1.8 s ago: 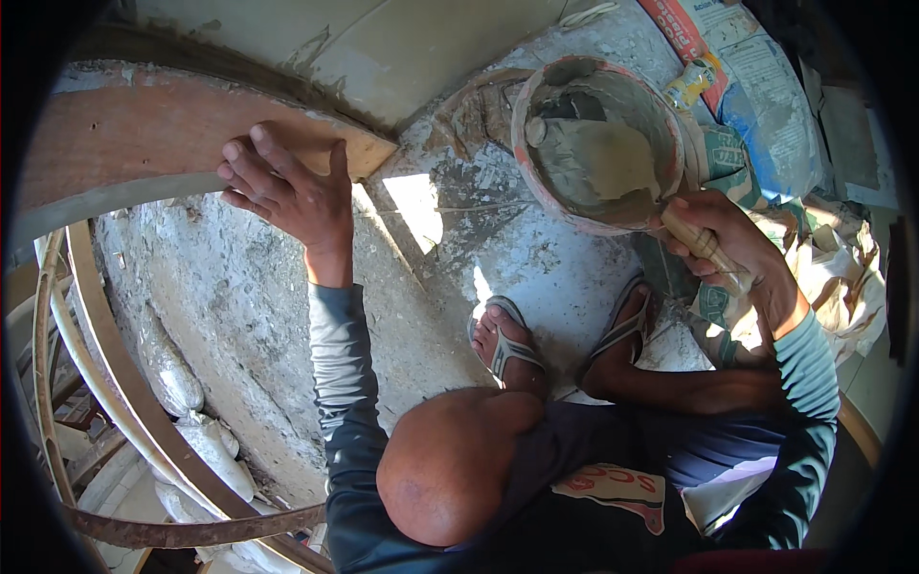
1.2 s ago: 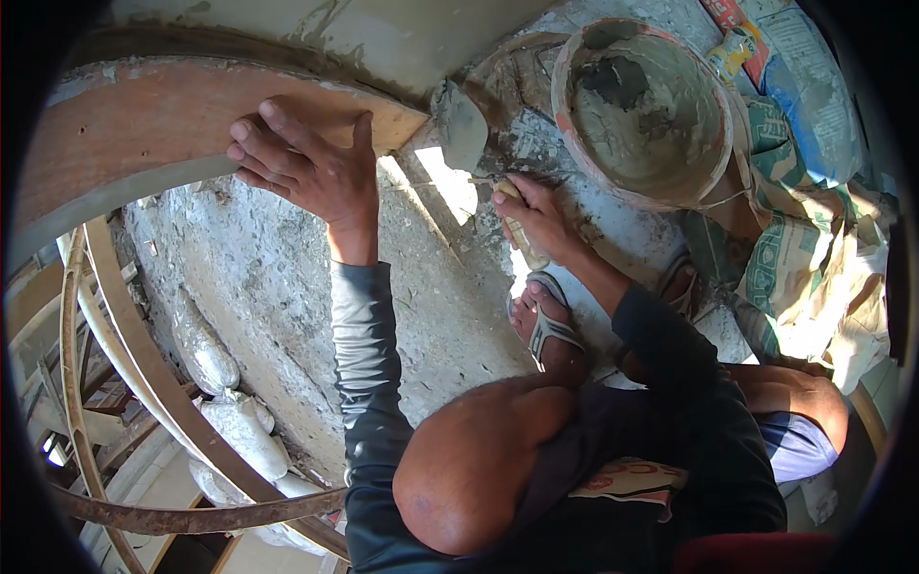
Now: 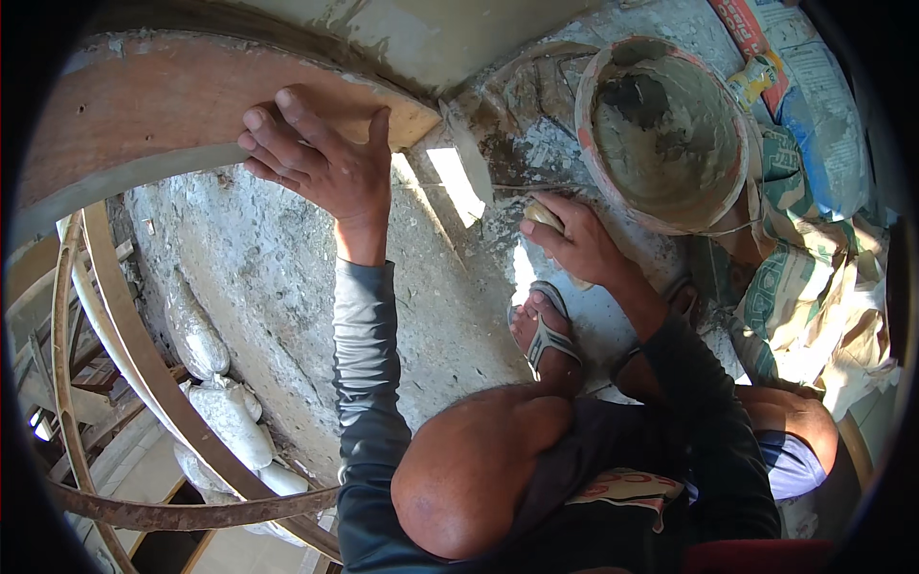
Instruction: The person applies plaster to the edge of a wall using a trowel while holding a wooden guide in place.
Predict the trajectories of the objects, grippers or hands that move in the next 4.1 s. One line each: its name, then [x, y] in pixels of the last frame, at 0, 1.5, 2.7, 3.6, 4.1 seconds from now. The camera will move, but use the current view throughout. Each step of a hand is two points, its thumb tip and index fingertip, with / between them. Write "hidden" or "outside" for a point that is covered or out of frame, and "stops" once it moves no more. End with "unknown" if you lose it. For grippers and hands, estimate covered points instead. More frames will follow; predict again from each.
pointed trowel with wooden handle: [488, 184] [619, 208] [484, 176] [499, 157] [490, 168]
pink bucket of plaster: [662, 135] [668, 119] [697, 80] stops
right hand: [522, 224]/[523, 206] [639, 240]/[645, 239] [521, 196]/[529, 175] [550, 170]/[550, 141] [498, 207]/[512, 188]

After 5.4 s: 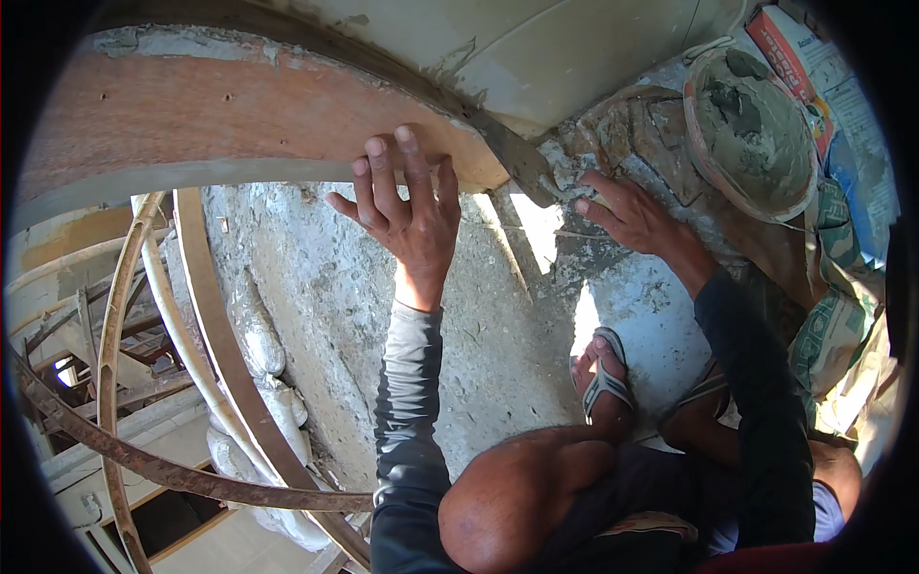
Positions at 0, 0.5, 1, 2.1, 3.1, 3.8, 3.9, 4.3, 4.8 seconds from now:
pointed trowel with wooden handle: [543, 181] [565, 189] [556, 185] [599, 220] [577, 210] [581, 204] [581, 204] [590, 208] [596, 219]
right hand: [580, 203]/[583, 180] [603, 212]/[605, 183] [597, 202]/[597, 177] [623, 236]/[617, 205] [612, 223]/[600, 198] [620, 225]/[621, 216] [626, 229]/[624, 216] [622, 232]/[620, 222] [630, 239]/[630, 231]

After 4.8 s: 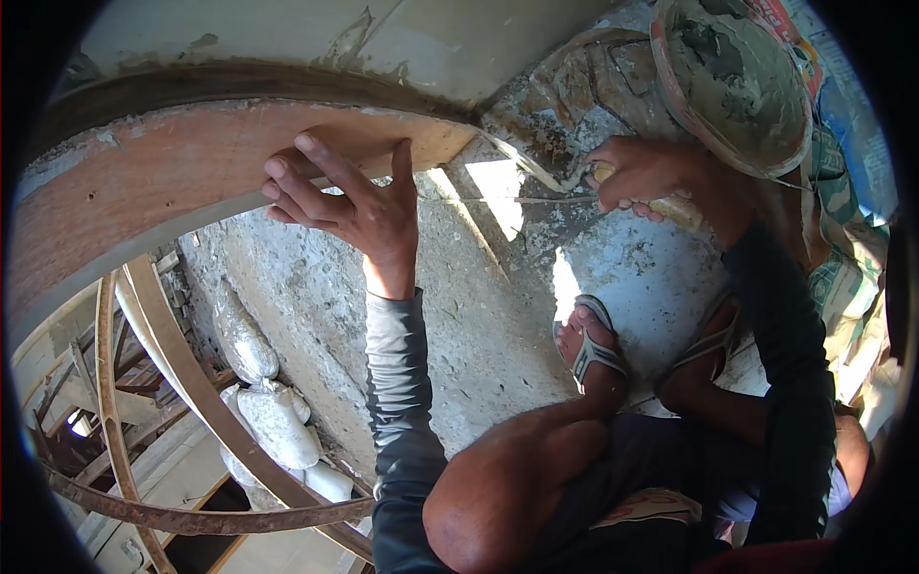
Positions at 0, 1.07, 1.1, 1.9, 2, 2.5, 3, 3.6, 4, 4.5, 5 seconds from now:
pointed trowel with wooden handle: [563, 182] [540, 166] [540, 170] [527, 194] [501, 198] [487, 219] [541, 186] [542, 169] [542, 167] [534, 177] [553, 178]
right hand: [605, 202]/[604, 192] [577, 190]/[579, 181] [575, 190]/[577, 182] [530, 223]/[538, 218] [493, 220]/[504, 220] [513, 243]/[519, 233] [566, 210]/[561, 197] [567, 191]/[572, 188] [572, 182]/[579, 181] [576, 194]/[561, 174] [596, 201]/[583, 164]

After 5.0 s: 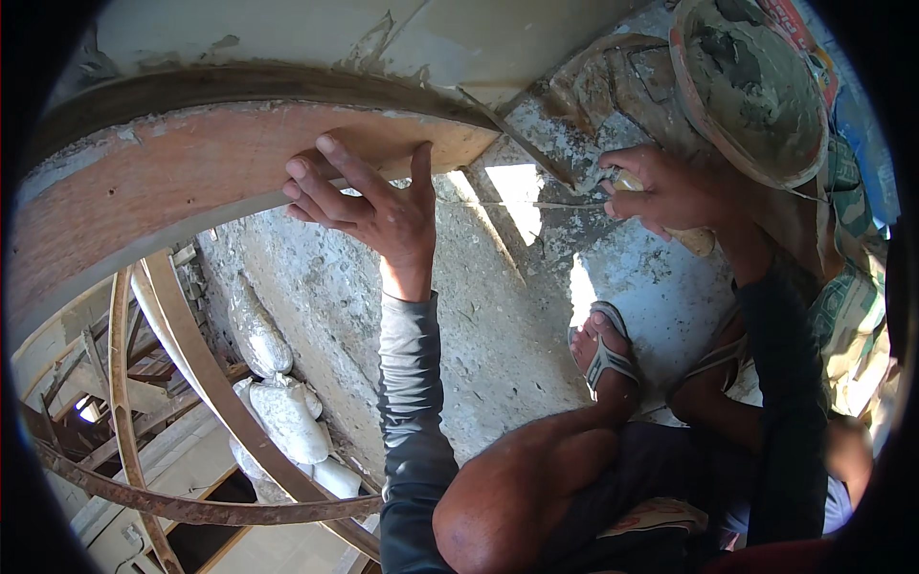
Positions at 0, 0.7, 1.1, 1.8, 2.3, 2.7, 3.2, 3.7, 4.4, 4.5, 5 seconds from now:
pointed trowel with wooden handle: [572, 184] [537, 165] [512, 151] [563, 170] [549, 173] [570, 199] [556, 173] [552, 208] [554, 173] [555, 179] [543, 200]
right hand: [614, 207]/[601, 170] [593, 179]/[582, 152] [573, 159]/[561, 135] [608, 181]/[600, 156] [593, 185]/[583, 160] [607, 208]/[598, 182] [591, 194]/[588, 188] [605, 223]/[599, 211] [585, 196]/[589, 193] [587, 200]/[592, 197] [605, 222]/[595, 199]

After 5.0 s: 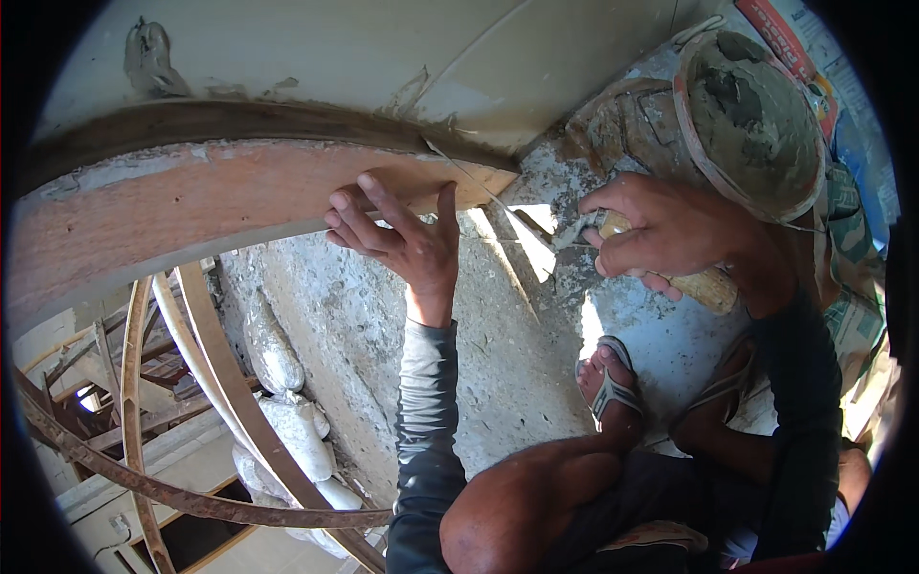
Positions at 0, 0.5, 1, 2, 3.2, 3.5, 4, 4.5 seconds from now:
pointed trowel with wooden handle: [554, 243] [564, 249] [364, 161] [447, 177] [471, 188] [490, 201] [515, 182] [496, 200]
left hand: [455, 179]/[363, 174] [455, 186]/[383, 172] [344, 193]/[251, 171] [280, 200]/[151, 174] [315, 177]/[123, 186] [313, 178]/[127, 197] [309, 177]/[120, 194] [317, 181]/[111, 202]
right hand: [608, 264]/[601, 242] [616, 284]/[613, 246] [488, 174]/[520, 163] [502, 210]/[506, 162] [541, 187]/[520, 167] [549, 203]/[533, 181] [550, 188]/[542, 175] [542, 194]/[531, 181]

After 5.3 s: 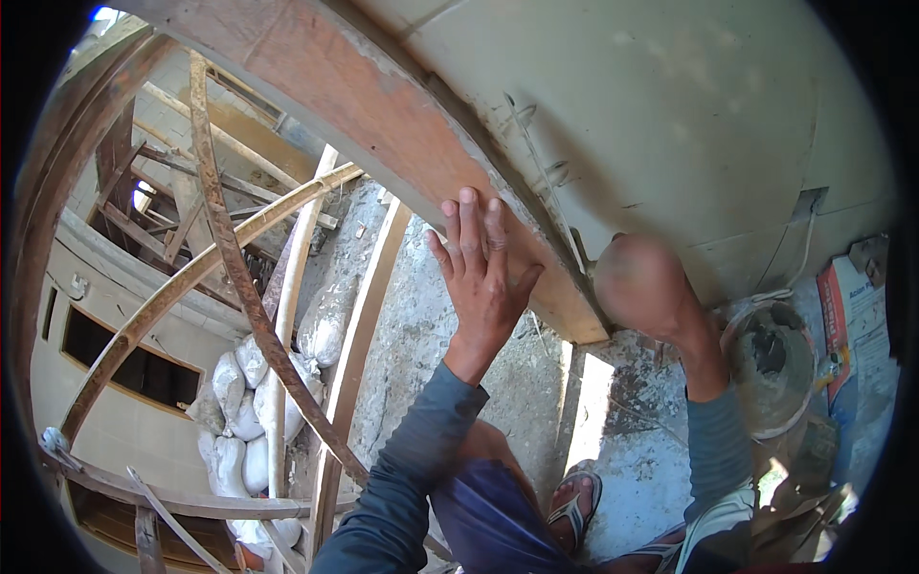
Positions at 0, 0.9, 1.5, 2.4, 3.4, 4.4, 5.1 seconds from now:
pointed trowel with wooden handle: [567, 230] [589, 297] [815, 387] [793, 365] [470, 177] [539, 251] [504, 141]
left hand: [532, 265]/[489, 195] [538, 262]/[503, 193] [547, 247]/[506, 182] [536, 241]/[500, 182] [485, 206]/[440, 120] [438, 162]/[406, 107] [429, 152]/[359, 47]
right hand: [608, 276]/[611, 265] [619, 309]/[622, 296] [843, 395]/[849, 383] [803, 384]/[793, 406] [520, 257]/[536, 223] [606, 291]/[611, 253] [569, 191]/[573, 167]

